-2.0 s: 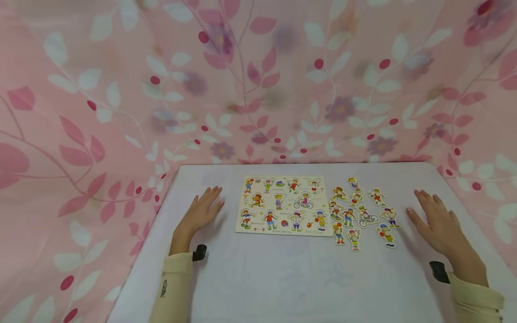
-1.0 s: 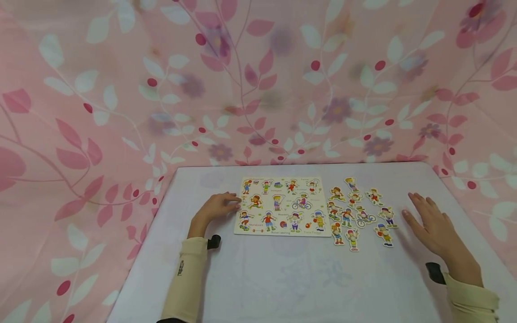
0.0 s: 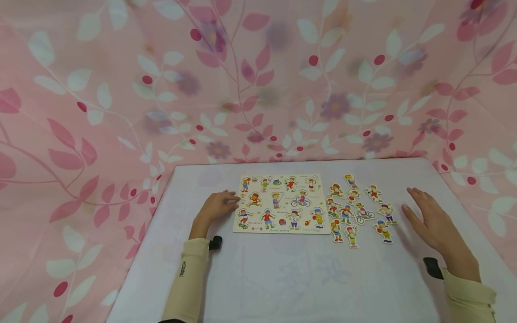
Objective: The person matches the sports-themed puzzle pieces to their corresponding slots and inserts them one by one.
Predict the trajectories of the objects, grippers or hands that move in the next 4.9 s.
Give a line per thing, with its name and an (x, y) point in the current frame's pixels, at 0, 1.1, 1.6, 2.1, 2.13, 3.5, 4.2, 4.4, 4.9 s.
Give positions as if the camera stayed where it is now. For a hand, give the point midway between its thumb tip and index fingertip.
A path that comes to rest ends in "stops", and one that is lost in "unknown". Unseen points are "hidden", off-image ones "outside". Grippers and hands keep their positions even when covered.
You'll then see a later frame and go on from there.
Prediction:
puzzle piece of child in orange top and blue shorts: (337, 231) (337, 231) (337, 231) (337, 231) (337, 231) (336, 231) (309, 209) (299, 204) (276, 191)
right hand: (405, 198) (389, 189) (379, 194) (360, 210) (358, 211) (335, 232) (309, 210) (298, 205) (273, 193)

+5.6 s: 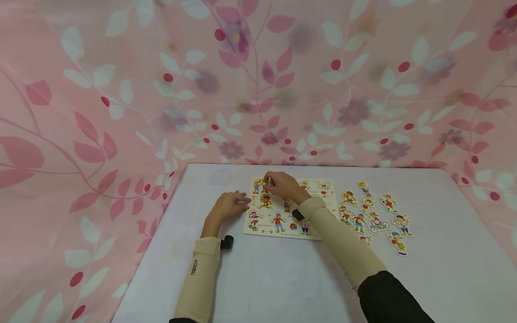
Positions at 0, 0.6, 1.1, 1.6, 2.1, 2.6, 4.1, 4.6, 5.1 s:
right hand: (262, 186) (253, 187) (254, 186) (255, 185) (267, 180) (274, 181) (310, 198) (327, 201) (339, 205)

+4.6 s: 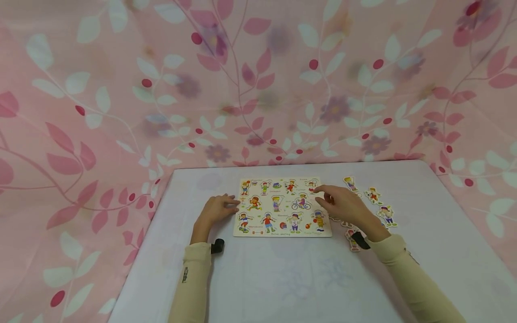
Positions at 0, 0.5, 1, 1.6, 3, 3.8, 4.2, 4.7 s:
puzzle piece of child in yellow-green top: (352, 240) (352, 240) (352, 240) (352, 240) (348, 234) (329, 221) (319, 216) (307, 202)
right hand: (313, 198) (324, 201) (334, 216) (344, 236) (349, 238) (330, 224) (321, 216) (308, 204)

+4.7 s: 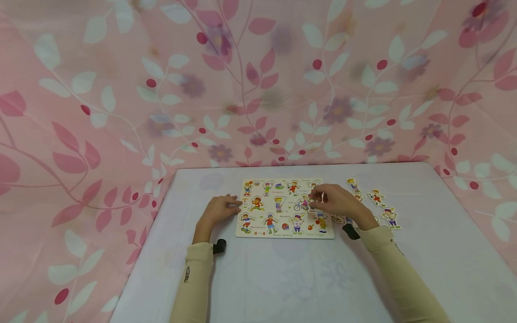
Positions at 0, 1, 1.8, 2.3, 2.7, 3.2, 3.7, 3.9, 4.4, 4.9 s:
puzzle piece of child in yellow-green top: (309, 203) (283, 188) (267, 188) stops
right hand: (310, 205) (280, 187) (265, 186) (264, 189) (264, 190) (266, 185) (274, 181) (278, 179) (288, 183) (299, 188)

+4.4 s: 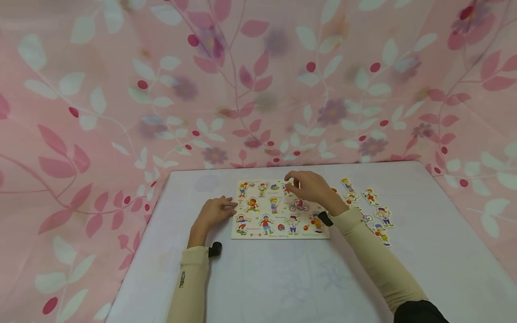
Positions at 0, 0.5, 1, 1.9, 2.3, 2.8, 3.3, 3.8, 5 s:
puzzle piece of soccer player in red: (370, 196) (370, 196) (370, 196) (370, 196) (370, 196) (370, 196) (370, 196) (368, 196) (340, 188)
right hand: (284, 186) (295, 190) (310, 194) (347, 194) (357, 192) (365, 194) (370, 197) (369, 196) (341, 189)

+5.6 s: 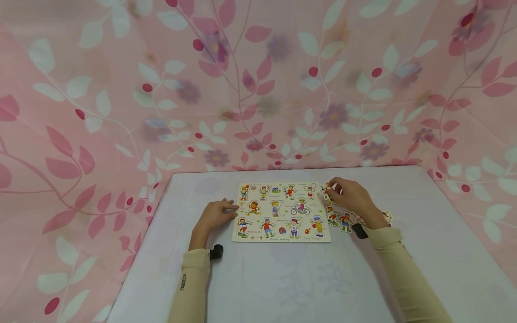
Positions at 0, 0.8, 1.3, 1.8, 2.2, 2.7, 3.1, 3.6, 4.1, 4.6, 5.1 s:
puzzle piece of soccer player in red: (326, 190) (303, 190) (292, 191) stops
right hand: (327, 190) (304, 188) (291, 188) (288, 190) (288, 190) (288, 190) (290, 182) (296, 181) (301, 185) (314, 187) (324, 191)

